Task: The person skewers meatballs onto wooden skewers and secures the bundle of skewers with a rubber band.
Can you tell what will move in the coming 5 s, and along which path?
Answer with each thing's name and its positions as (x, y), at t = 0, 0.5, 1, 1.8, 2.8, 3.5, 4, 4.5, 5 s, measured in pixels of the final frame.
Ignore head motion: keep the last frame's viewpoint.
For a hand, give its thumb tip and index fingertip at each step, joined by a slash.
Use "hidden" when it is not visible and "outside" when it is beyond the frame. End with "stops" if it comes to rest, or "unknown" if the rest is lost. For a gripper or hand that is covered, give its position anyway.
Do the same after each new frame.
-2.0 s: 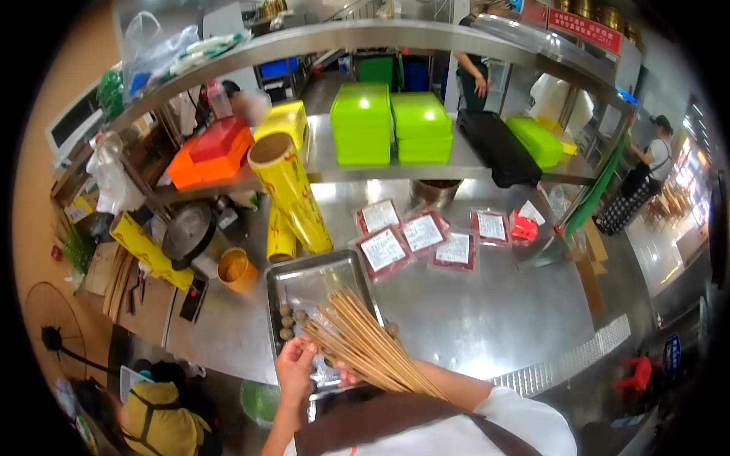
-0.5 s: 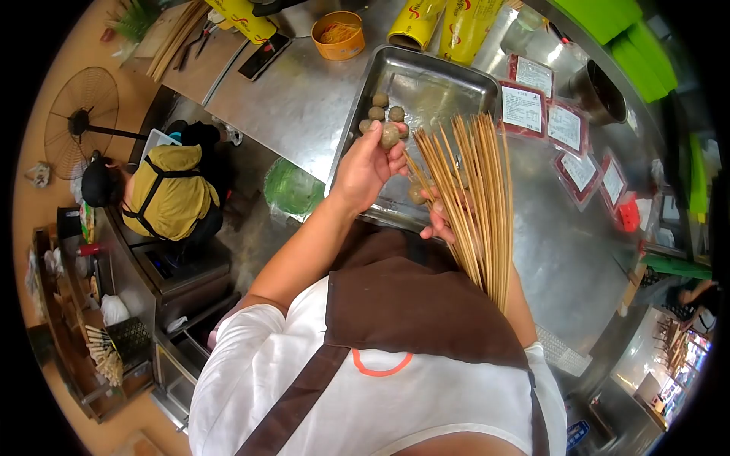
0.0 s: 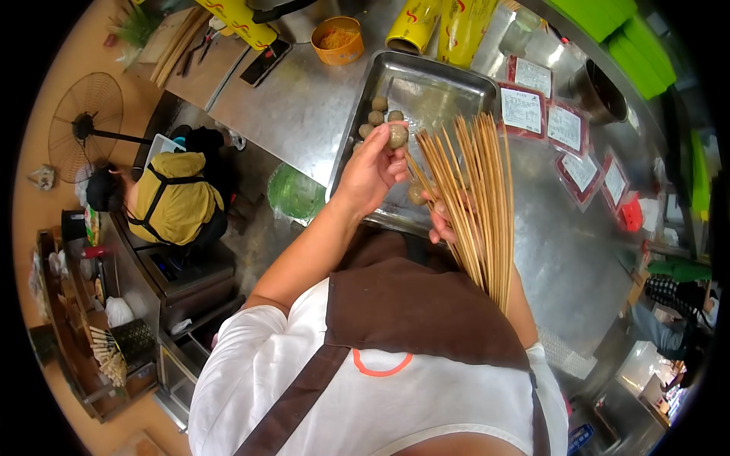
grey-brown meatball: (396, 136) (398, 133) (396, 136) (409, 142) (416, 158) (428, 177) (426, 178) (407, 198) (409, 198)
left hand: (377, 123)/(408, 133) (383, 125)/(402, 121) (384, 122)/(404, 126) (401, 131)/(417, 134) (420, 156)/(427, 155) (430, 178)/(433, 180) (431, 178)/(421, 161) (384, 155)/(386, 148) (373, 183)/(374, 169)
right hand: (454, 200)/(437, 186) (451, 201)/(439, 184) (457, 195)/(435, 184) (473, 184)/(432, 199) (450, 200)/(433, 192) (445, 199)/(445, 197) (472, 194)/(434, 193) (441, 202)/(435, 191) (439, 197)/(437, 198)

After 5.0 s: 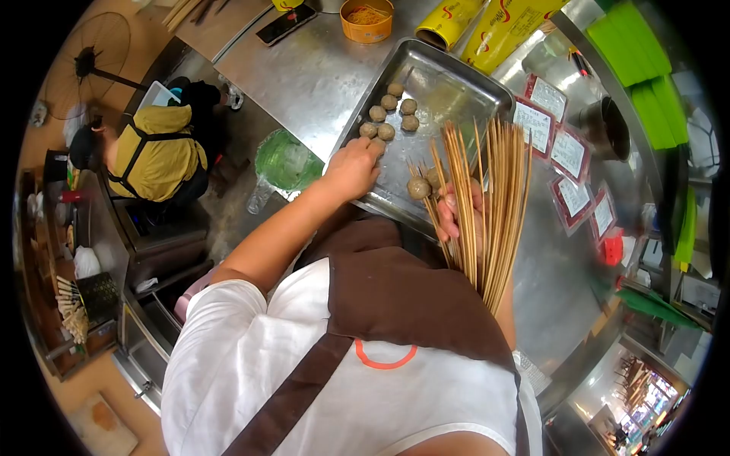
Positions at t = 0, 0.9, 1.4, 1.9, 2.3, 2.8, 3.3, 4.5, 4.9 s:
grey-brown meatball: hidden (394, 128) (406, 124) (420, 124) (425, 123) (427, 120) hidden (426, 175) (426, 176)
left hand: (376, 167)/(380, 153) (383, 118)/(404, 107) (385, 102)/(411, 110) (407, 105)/(429, 116) (409, 106)/(433, 115) (412, 105)/(434, 113) (427, 131)/(447, 130) (420, 163)/(435, 165) (413, 159)/(431, 163)
right hand: (450, 193)/(445, 194) (444, 197)/(441, 199) (441, 201)/(440, 197) (444, 204)/(439, 199) (480, 183)/(447, 192) (457, 190)/(444, 188) (449, 197)/(450, 180) (479, 187)/(444, 182) (474, 192)/(445, 186)

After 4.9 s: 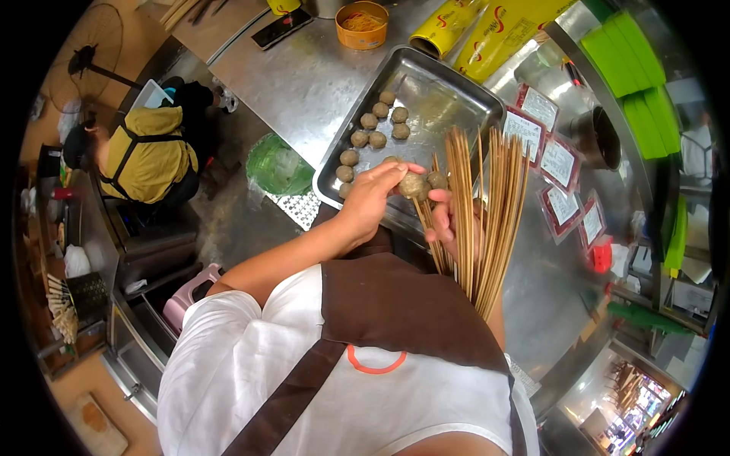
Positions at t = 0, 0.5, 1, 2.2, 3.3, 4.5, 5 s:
bundle of wooden skewers: (482, 219) (471, 216) (476, 212) (465, 208) (463, 208) (459, 211) (467, 211)
grey-brown meatball: hidden (390, 163) hidden (380, 142) (401, 135) (403, 142) (413, 157)
left hand: (402, 168)/(420, 173) (413, 165)/(432, 173) (421, 164)/(428, 172) (376, 134)/(390, 135) (396, 119)/(415, 131) (401, 122)/(417, 133) (409, 138)/(423, 145)
right hand: (462, 202)/(433, 196) (429, 212)/(424, 214) (450, 196)/(439, 180) (437, 199)/(414, 192) (470, 186)/(412, 187) (450, 195)/(413, 196) (437, 201)/(426, 190)

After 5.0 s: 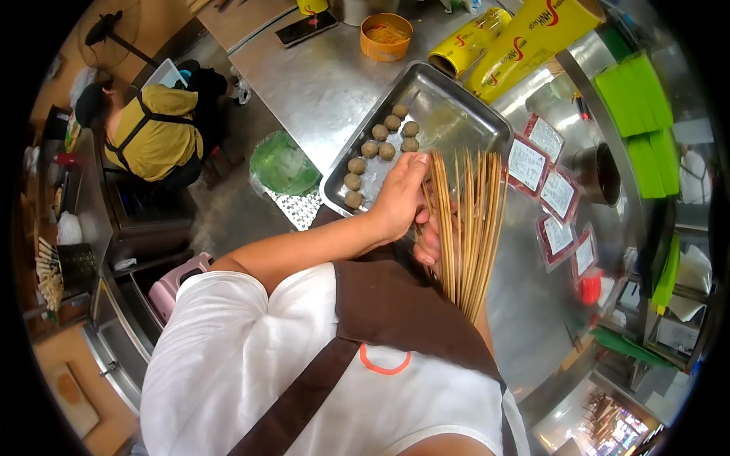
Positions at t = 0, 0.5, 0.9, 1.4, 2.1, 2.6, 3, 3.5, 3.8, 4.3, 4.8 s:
grey-brown meatball: (422, 174) (430, 189) (426, 191) hidden hidden hidden hidden hidden hidden hidden (411, 204)
left hand: (420, 155)/(432, 163) (432, 191)/(441, 188) (431, 194)/(445, 190) (434, 188)/(432, 183) (423, 181)/(424, 165) (441, 180)/(448, 170) (432, 177)/(423, 172) (424, 177)/(416, 173) (421, 178)/(413, 173) (424, 178)/(418, 167) (354, 202)/(362, 192)
right hand: (440, 219)/(430, 207) (444, 221)/(436, 197) (444, 217)/(435, 194) (457, 212)/(440, 199) (459, 220)/(435, 211) (456, 213)/(429, 208) (438, 218)/(424, 214) (436, 219)/(425, 211) (439, 214)/(431, 209) (438, 214)/(427, 213) (432, 215)/(430, 222)

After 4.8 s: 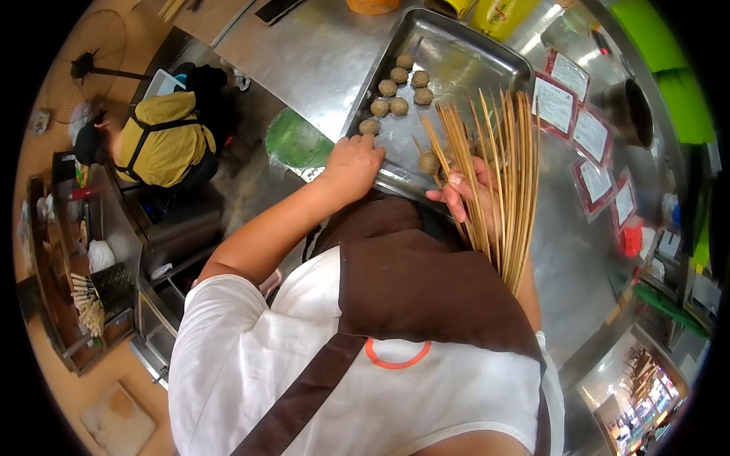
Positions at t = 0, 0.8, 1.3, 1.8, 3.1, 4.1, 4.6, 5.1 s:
grey-brown meatball: hidden (397, 103) (410, 99) (419, 101) (431, 120) (437, 134) (442, 143) (422, 152)
left hand: (371, 168)/(378, 155) (382, 88)/(407, 95) (394, 79)/(415, 89) (409, 83)/(424, 93) (440, 118)/(443, 126) (448, 141)/(439, 135) (435, 110)/(435, 101) (426, 117)/(425, 123)
right hand: (454, 172)/(454, 181) (454, 171)/(451, 176) (451, 172)/(452, 179) (456, 170)/(452, 176) (470, 162)/(451, 153) (476, 162)/(459, 165) (465, 168)/(444, 163) (453, 163)/(444, 158)

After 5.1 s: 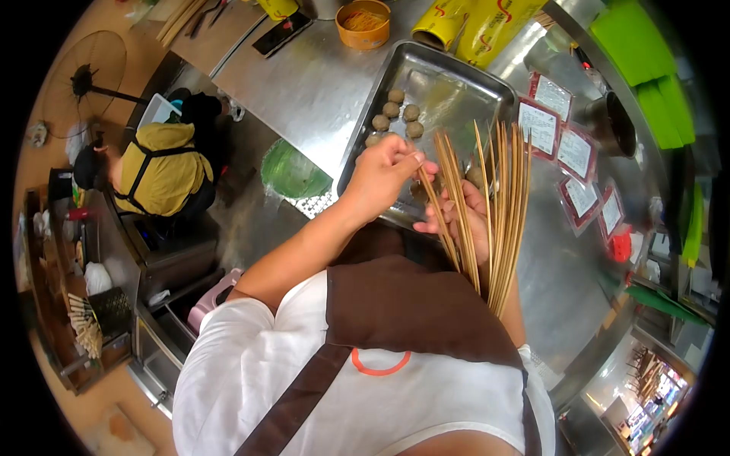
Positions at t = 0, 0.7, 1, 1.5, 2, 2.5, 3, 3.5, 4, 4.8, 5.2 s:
bundle of wooden skewers: (485, 214) (471, 205) (474, 203) (471, 203) (469, 203) (469, 203) (467, 203) (466, 202) (471, 202) (479, 201) (479, 203)
grey-brown meatball: (361, 183) (371, 177) (375, 174) (388, 131) (393, 131) (395, 133) (389, 135) (393, 135) (403, 143) (421, 159) (419, 164)
left hand: (421, 155)/(420, 160) (356, 200)/(356, 187) (372, 182)/(369, 171) (374, 125)/(397, 123) (383, 120)/(398, 127) (393, 121)/(407, 124) (379, 122)/(400, 124) (382, 121)/(404, 127) (391, 132)/(407, 135) (425, 158)/(433, 164) (425, 164)/(431, 167)
right hand: (447, 195)/(438, 190) (431, 196)/(423, 200) (436, 195)/(429, 202) (434, 200)/(435, 204) (434, 197)/(432, 200) (433, 199)/(434, 200) (431, 199)/(432, 204) (430, 199)/(432, 202) (435, 193)/(438, 196) (441, 187)/(438, 194) (440, 186)/(435, 190)

